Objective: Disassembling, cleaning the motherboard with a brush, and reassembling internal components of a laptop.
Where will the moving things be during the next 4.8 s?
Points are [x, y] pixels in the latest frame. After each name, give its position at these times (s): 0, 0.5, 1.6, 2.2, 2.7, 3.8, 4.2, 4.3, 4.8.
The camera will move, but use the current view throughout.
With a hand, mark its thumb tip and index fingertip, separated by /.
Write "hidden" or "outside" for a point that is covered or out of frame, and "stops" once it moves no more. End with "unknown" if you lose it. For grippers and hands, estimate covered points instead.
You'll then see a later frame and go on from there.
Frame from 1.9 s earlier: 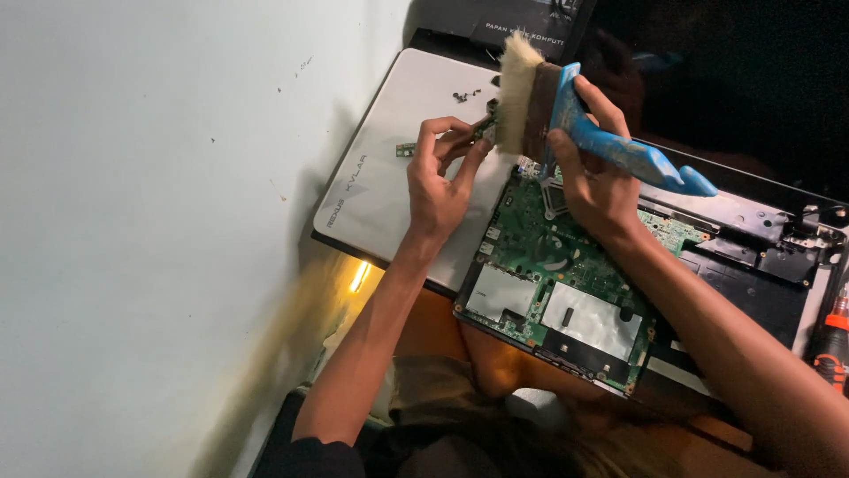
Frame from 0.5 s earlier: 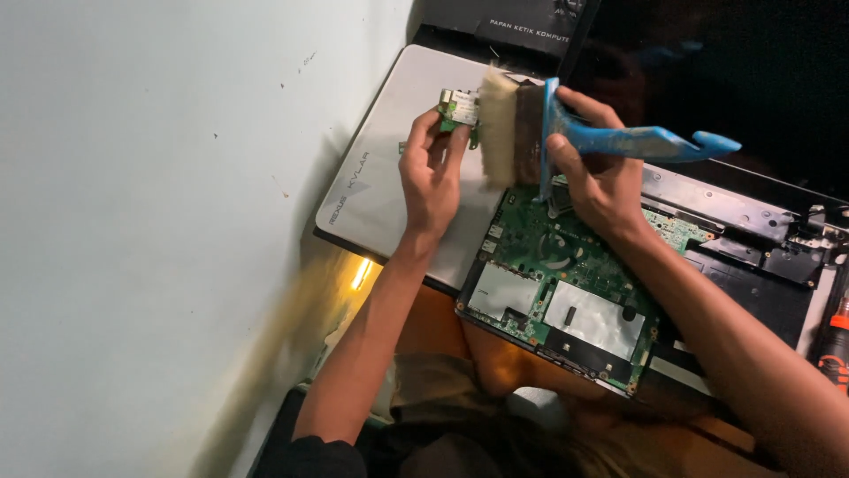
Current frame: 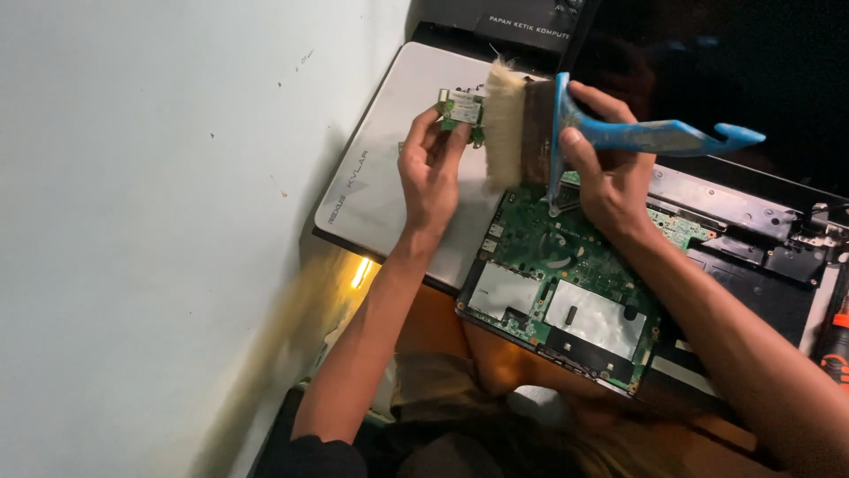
wide paintbrush with blue handle: [573, 133] [609, 112] [591, 115] [585, 128] [557, 145] [595, 117] [560, 149] [564, 137] [579, 139]
small green circuit board with wireless card: [462, 112] [483, 132] [513, 134] [481, 124] [474, 119] [497, 125] [464, 117] [473, 119] [461, 133]
left hand: [468, 130]/[457, 108] [479, 141]/[482, 124] [496, 150]/[509, 123] [479, 136]/[474, 123] [481, 138]/[478, 118] [496, 156]/[492, 127] [477, 144]/[469, 114] [465, 150]/[474, 112] [461, 133]/[454, 117]
right hand: [570, 133]/[579, 88] [607, 112]/[620, 68] [576, 122]/[594, 76] [573, 125]/[586, 77] [541, 145]/[544, 101] [589, 119]/[605, 74] [547, 146]/[549, 103] [554, 139]/[554, 98] [576, 138]/[571, 101]

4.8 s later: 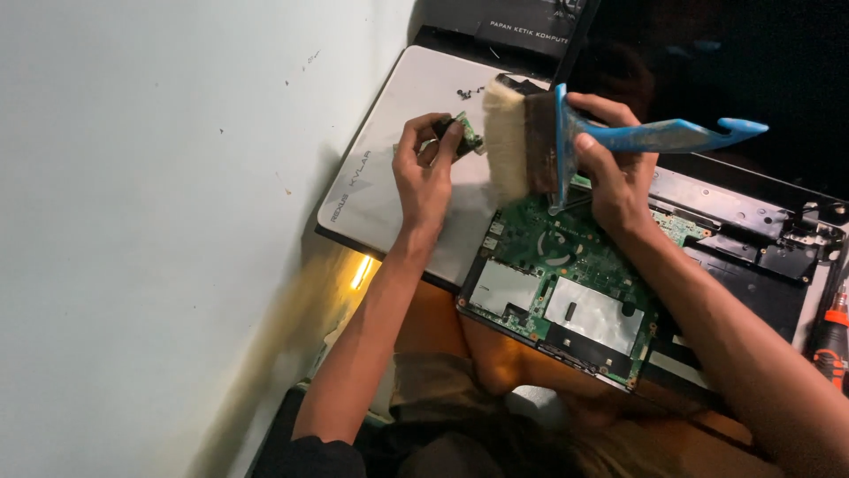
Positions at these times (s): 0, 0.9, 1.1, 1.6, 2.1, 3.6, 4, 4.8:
wide paintbrush with blue handle: [577, 139] [563, 137] [600, 121] outside outside outside stops
small green circuit board with wireless card: [462, 134] [473, 118] [472, 152] [523, 192] [524, 202] [843, 262] [836, 261] [812, 259]
left hand: [462, 134]/[455, 118] [467, 137]/[459, 115] [455, 138]/[462, 124] [526, 195]/[540, 179] [538, 212]/[552, 182] [844, 264]/[842, 243] [818, 266]/[820, 247] [767, 283]/[787, 253]
right hand: [574, 138]/[569, 103] [561, 134]/[566, 94] [597, 117]/[608, 76] outside outside [694, 394]/[756, 357] [848, 312]/outside [844, 272]/[848, 250]

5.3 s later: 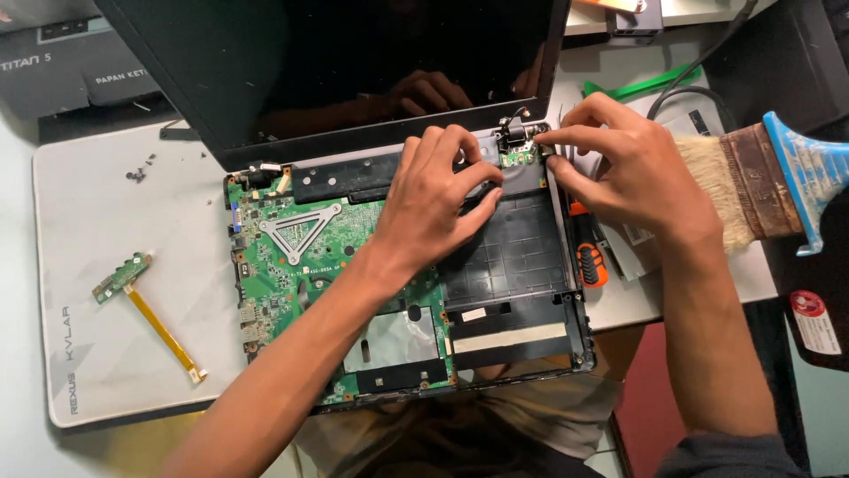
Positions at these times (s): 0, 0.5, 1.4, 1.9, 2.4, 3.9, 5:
orange and black screwdriver: [585, 242] [585, 242] [585, 242] [601, 234] [634, 179] [603, 197] [327, 175]
left hand: [498, 192]/[495, 173] [503, 203]/[509, 166] [500, 215]/[516, 172] [507, 214]/[508, 170] [514, 203]/[509, 177] [460, 174]/[468, 172] [133, 105]/[195, 109]
right hand: [549, 158]/[537, 145] [541, 162]/[539, 145] [572, 218]/[580, 198] [611, 257]/[624, 218] [623, 187]/[637, 182] [573, 192]/[583, 180] [337, 192]/[300, 137]

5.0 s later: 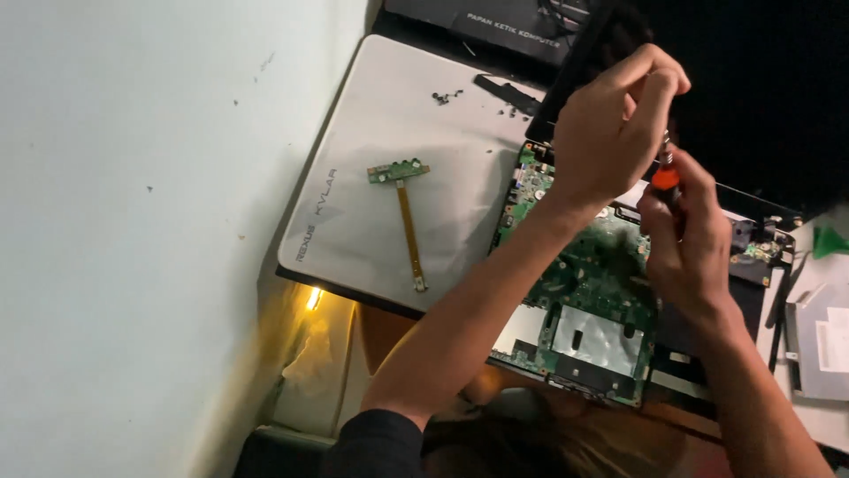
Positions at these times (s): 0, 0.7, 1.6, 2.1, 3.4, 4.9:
orange and black screwdriver: [669, 189] [615, 212] [637, 212] [631, 213] outside [841, 233]
tiny screw: hidden hidden [589, 171] [582, 176] outside hidden
left hand: [665, 74]/[683, 97] [488, 91]/[502, 105] [587, 164]/[576, 162] [583, 169]/[569, 164] [715, 275]/[751, 258] [739, 267]/[779, 234]
right hand: [653, 204]/[667, 149] [604, 224]/[609, 190] [622, 213]/[626, 186] [620, 214]/[621, 194] outside [826, 233]/[840, 225]

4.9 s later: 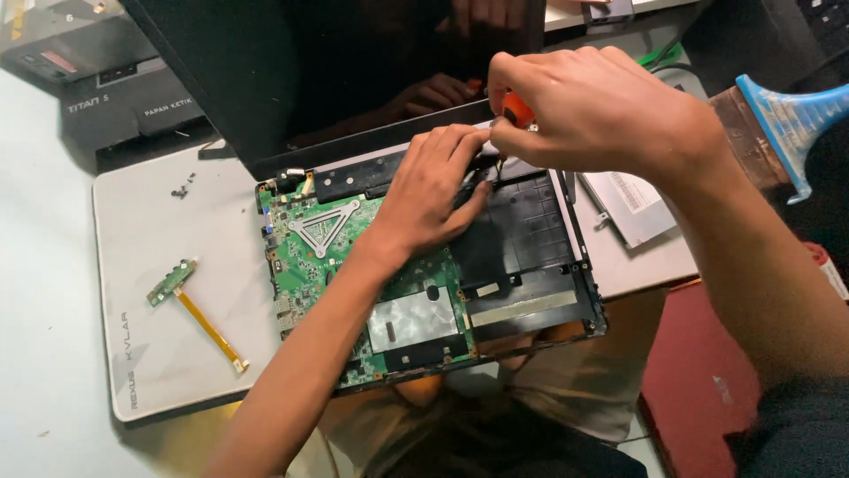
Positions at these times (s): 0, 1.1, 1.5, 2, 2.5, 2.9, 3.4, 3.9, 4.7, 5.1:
orange and black screwdriver: [516, 112] [500, 134] [511, 144] [511, 105] [517, 120] [514, 106] [515, 111] [506, 116] [512, 136] [512, 138]
left hand: [487, 183]/[490, 137] [494, 173]/[492, 130] [489, 174]/[496, 134] [501, 193]/[505, 141] [501, 200]/[514, 156] [494, 199]/[517, 153] [498, 199]/[515, 146] [506, 207]/[514, 146] [497, 207]/[523, 158] [499, 206]/[521, 163]
right hand: [490, 126]/[515, 104] [461, 111]/[560, 143] [464, 115]/[571, 138] [496, 109]/[526, 95] [474, 137]/[490, 82] [453, 109]/[518, 97] [471, 137]/[520, 103] [488, 131]/[524, 113] [472, 119]/[557, 122] [487, 106]/[562, 121]

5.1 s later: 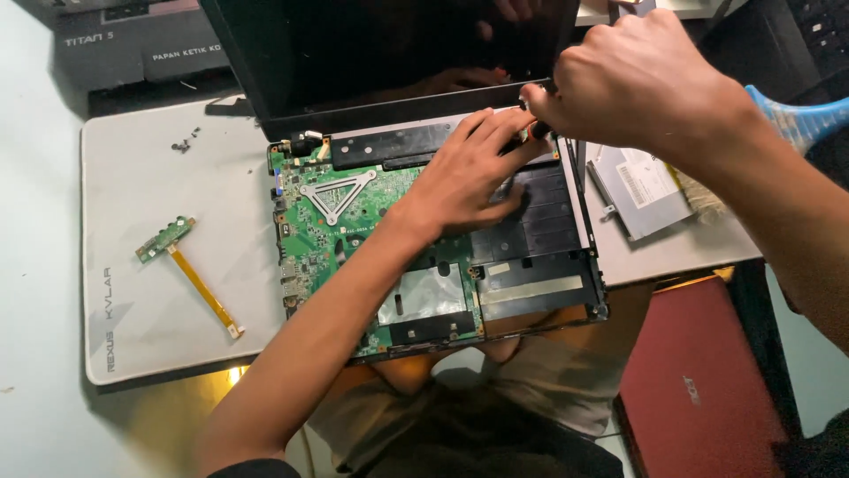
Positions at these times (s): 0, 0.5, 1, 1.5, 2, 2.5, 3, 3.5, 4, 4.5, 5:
orange and black screwdriver: [544, 119] [554, 99] [546, 102] [533, 109] [553, 104] [359, 151] [257, 114] [252, 127] [544, 32] [573, 90] [583, 100]
tiny screw: hidden hidden hidden hidden hidden hidden hidden hidden [470, 57] [487, 87] [508, 124]
left hand: [518, 190]/[546, 148] [512, 167]/[510, 147] [504, 170]/[506, 136] [501, 171]/[506, 138] [501, 177]/[507, 142] [533, 161]/[536, 115] [538, 159]/[521, 167] [548, 164]/[532, 172] [510, 147]/[507, 132] [500, 138]/[509, 112] [504, 135]/[504, 117]
right hand: [525, 84]/[593, 109] [510, 105]/[559, 75] [534, 117]/[565, 87] [527, 135]/[536, 97] [532, 135]/[555, 102] [363, 167]/[344, 138] [254, 118]/[249, 102] [240, 128]/[246, 109] [552, 34]/[545, 10] [563, 94]/[562, 85] [573, 102]/[574, 95]

